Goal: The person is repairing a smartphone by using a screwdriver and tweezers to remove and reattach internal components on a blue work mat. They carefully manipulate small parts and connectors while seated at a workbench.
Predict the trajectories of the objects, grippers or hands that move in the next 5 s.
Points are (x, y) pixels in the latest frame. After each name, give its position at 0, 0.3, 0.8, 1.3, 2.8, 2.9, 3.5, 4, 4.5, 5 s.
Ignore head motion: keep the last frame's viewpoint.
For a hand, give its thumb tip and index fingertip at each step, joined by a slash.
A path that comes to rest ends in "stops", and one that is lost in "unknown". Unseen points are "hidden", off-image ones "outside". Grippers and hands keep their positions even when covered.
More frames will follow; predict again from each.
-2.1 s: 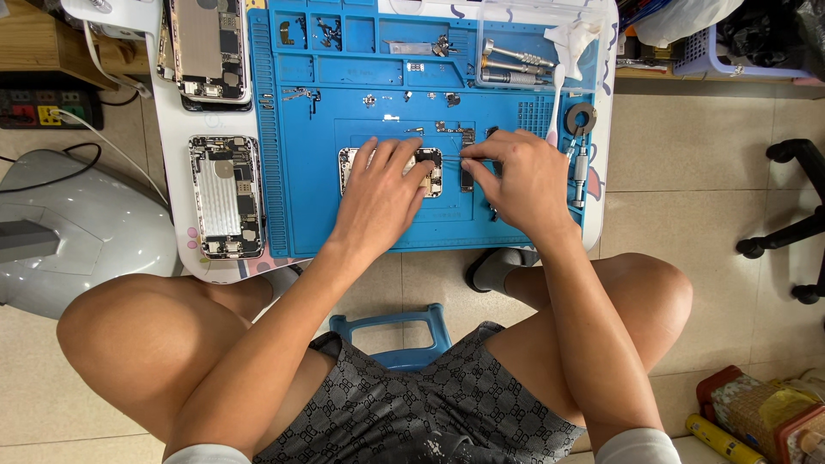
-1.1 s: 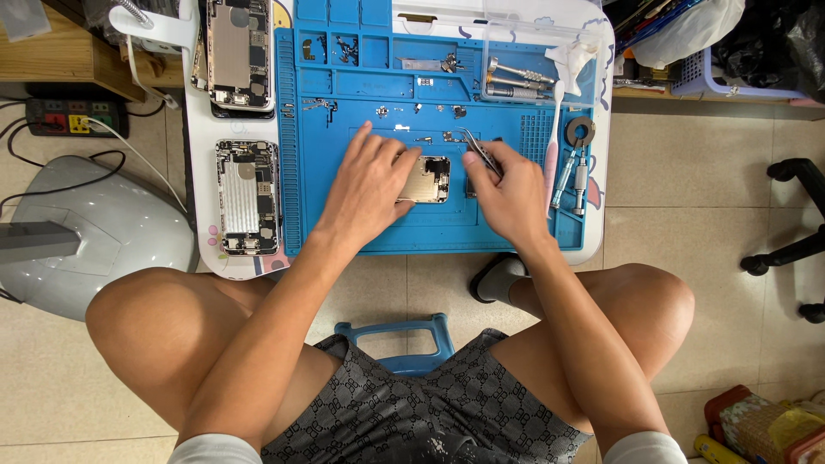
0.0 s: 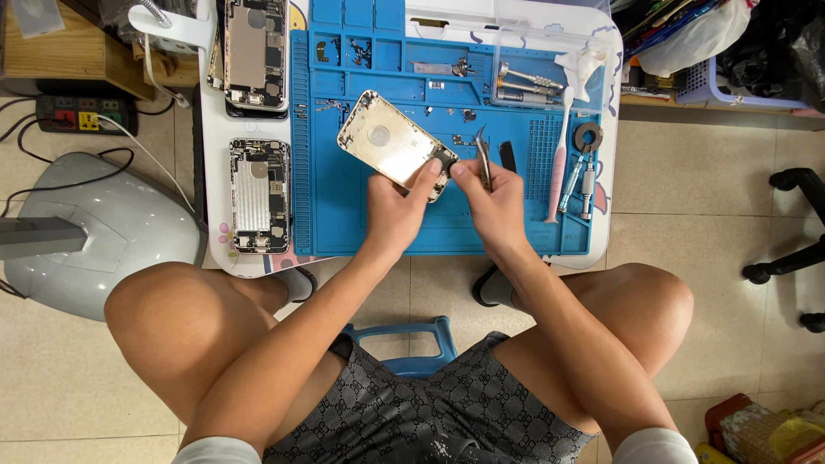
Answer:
gold phone back housing: (396, 146) (391, 131) (419, 132) (424, 136) (436, 143) (436, 146) (437, 144) (439, 144) (434, 146) (433, 145)
curved metal tweezers: (485, 160) (488, 144) (476, 193) (471, 199) (474, 206) stops
left hand: (438, 157)/(433, 168) (431, 158)/(426, 174) (435, 175)/(431, 183) (437, 182)/(431, 189) (448, 188)/(440, 190) (450, 190)/(442, 189) (450, 191)/(443, 191) (445, 193)/(439, 193) (446, 205)/(439, 192) (441, 205)/(439, 190)
right hand: (457, 162)/(454, 175) (499, 148)/(477, 144) (480, 188)/(470, 186) (473, 193)/(465, 194) (472, 202)/(468, 206) (472, 204)/(467, 208) (467, 205)/(462, 212) (464, 207)/(458, 214) (468, 206)/(463, 211) (474, 202)/(466, 207)

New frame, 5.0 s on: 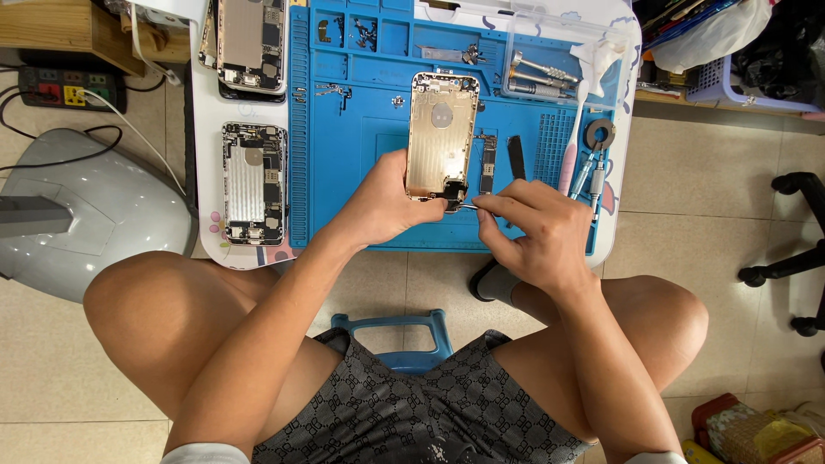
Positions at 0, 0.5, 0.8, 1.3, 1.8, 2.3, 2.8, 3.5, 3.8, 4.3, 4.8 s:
gold phone back housing: (442, 139) (442, 142) (450, 142) (446, 138) (446, 139) (443, 141) (443, 139) (439, 136) (418, 122) (403, 130) (405, 140)
curved metal tweezers: (482, 208) (482, 209) (485, 208) (478, 206) (483, 205) (477, 207) (479, 209) (512, 196) (565, 161) (546, 155) (541, 153)
left hand: (448, 204)/(447, 188) (446, 206)/(447, 190) (450, 208)/(453, 185) (449, 202)/(449, 180) (444, 202)/(447, 187) (444, 201)/(450, 182) (447, 202)/(449, 183) (444, 197)/(448, 178) (446, 171)/(441, 158) (452, 167)/(431, 149) (456, 173)/(433, 154)
right hand: (483, 202)/(475, 207) (481, 203)/(476, 212) (480, 201)/(478, 211) (479, 199)/(469, 206) (483, 199)/(471, 205) (479, 203)/(468, 207) (478, 203)/(468, 210) (502, 190)/(490, 187) (559, 160)/(560, 147) (535, 160)/(543, 151) (492, 157)/(485, 152)

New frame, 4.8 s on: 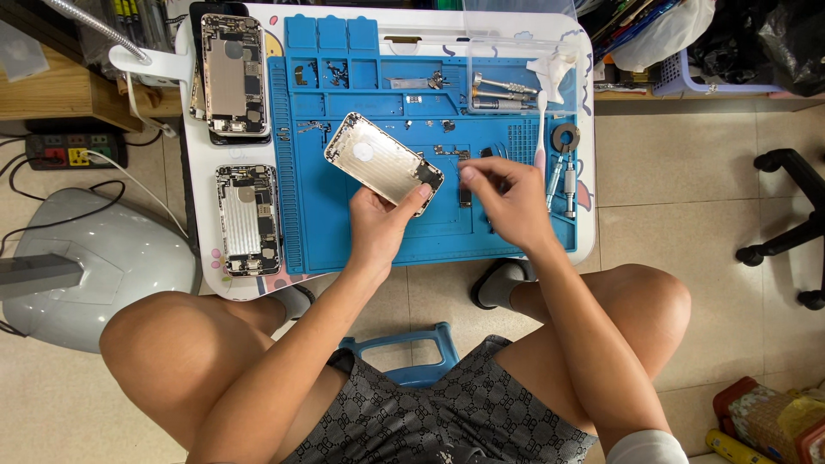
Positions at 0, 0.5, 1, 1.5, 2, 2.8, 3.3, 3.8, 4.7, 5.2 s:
gold phone back housing: (383, 164) (407, 171) (399, 188) stops
small black speaker module: (495, 221) (495, 221) (495, 221) (494, 221) (494, 221) (463, 185) (434, 174) stops
left hand: (432, 189)/(410, 174) (378, 153)/(354, 138) (384, 180)/(378, 161) (418, 214)/(420, 195) (432, 218)/(431, 191) (423, 208)/(426, 185) (421, 207)/(420, 187) stops
right hand: (464, 170)/(457, 166) (459, 163)/(456, 156) (441, 163)/(438, 162) (444, 164)/(444, 165) (503, 229)/(507, 220) (478, 198)/(477, 191) (454, 174)/(442, 163) (448, 177)/(441, 170) (438, 175)/(437, 174) (445, 184)/(440, 171)

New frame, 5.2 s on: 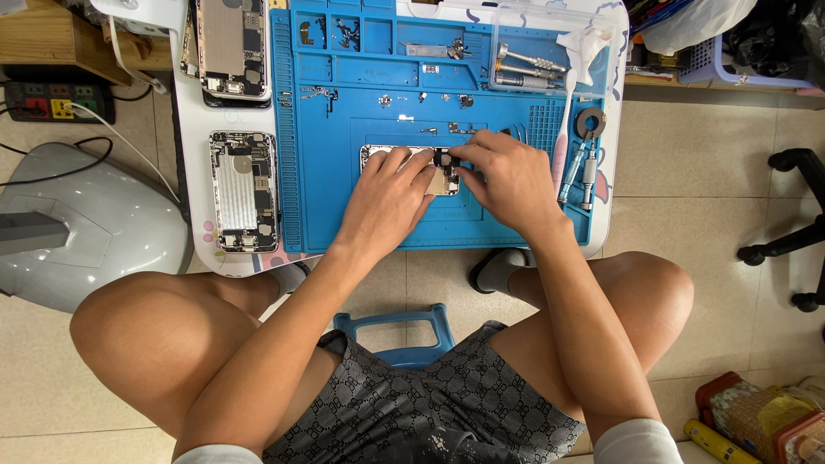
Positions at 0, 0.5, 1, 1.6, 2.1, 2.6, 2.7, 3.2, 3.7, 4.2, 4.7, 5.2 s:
left hand: (431, 193)/(432, 170) (433, 194)/(433, 171) (432, 191)/(434, 169) (434, 195)/(438, 165) (435, 195)/(439, 163) (434, 194)/(432, 165) (433, 194)/(432, 165) (432, 193)/(433, 165) (431, 195)/(434, 165) (437, 191)/(432, 165) (442, 178)/(435, 164) (441, 157)/(435, 160)
right hand: (460, 166)/(456, 152) (456, 164)/(455, 151) (465, 159)/(463, 149) (464, 158)/(462, 153) (460, 158)/(459, 157) (454, 154)/(458, 155) (455, 154)/(458, 155) (452, 151)/(456, 149) (457, 150)/(453, 146) (469, 149)/(463, 145) stops

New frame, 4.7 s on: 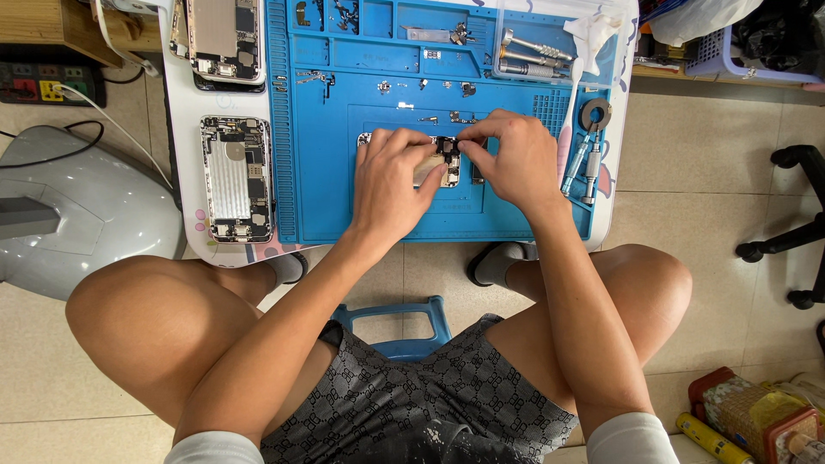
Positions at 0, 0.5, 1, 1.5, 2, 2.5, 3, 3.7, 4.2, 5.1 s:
left hand: (442, 169)/(435, 154) (441, 147)/(435, 151) (440, 145)/(435, 137) (440, 148)/(434, 140) (439, 147)/(436, 139) (441, 144)/(438, 138) (438, 148)/(437, 139) (427, 145)/(433, 136) (427, 142)/(434, 136) (426, 163)/(431, 157)

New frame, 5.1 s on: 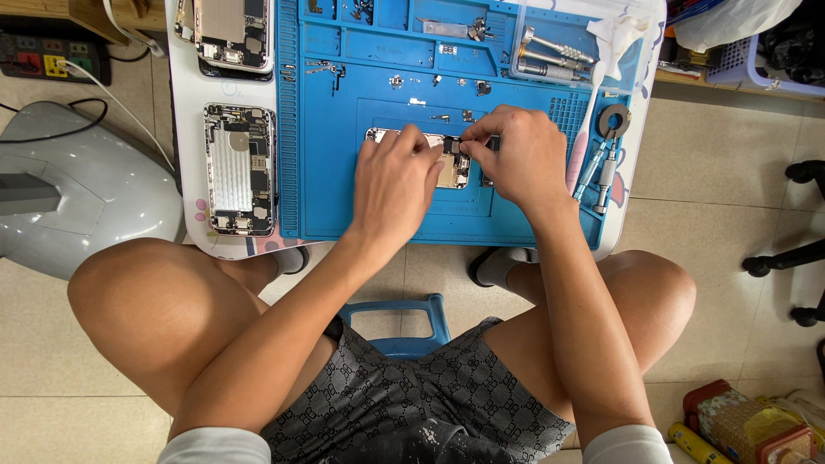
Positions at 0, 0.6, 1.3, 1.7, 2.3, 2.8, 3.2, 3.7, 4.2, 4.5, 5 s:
small black speaker module: (454, 146) (454, 147) (455, 143) (473, 140) (481, 157) (482, 162) (534, 146) (539, 157) (531, 152) (531, 151) (554, 137)
left hand: (436, 163)/(442, 157) (451, 175)/(445, 152) (459, 173)/(448, 150) (447, 177)/(444, 147) (464, 147)/(465, 141) (469, 163)/(474, 162) (478, 189)/(476, 195) (495, 195)/(491, 201) (495, 193)/(492, 199) (494, 190)/(493, 196) (460, 172)/(463, 169)
right hand: (472, 145)/(468, 138) (472, 147)/(467, 139) (458, 152)/(467, 149) (480, 140)/(479, 140) (492, 157)/(485, 151) (492, 166)/(487, 159) (545, 159)/(541, 150) (552, 166)/(547, 158) (547, 160)/(542, 151) (546, 158)/(541, 150) (559, 144)/(552, 143)

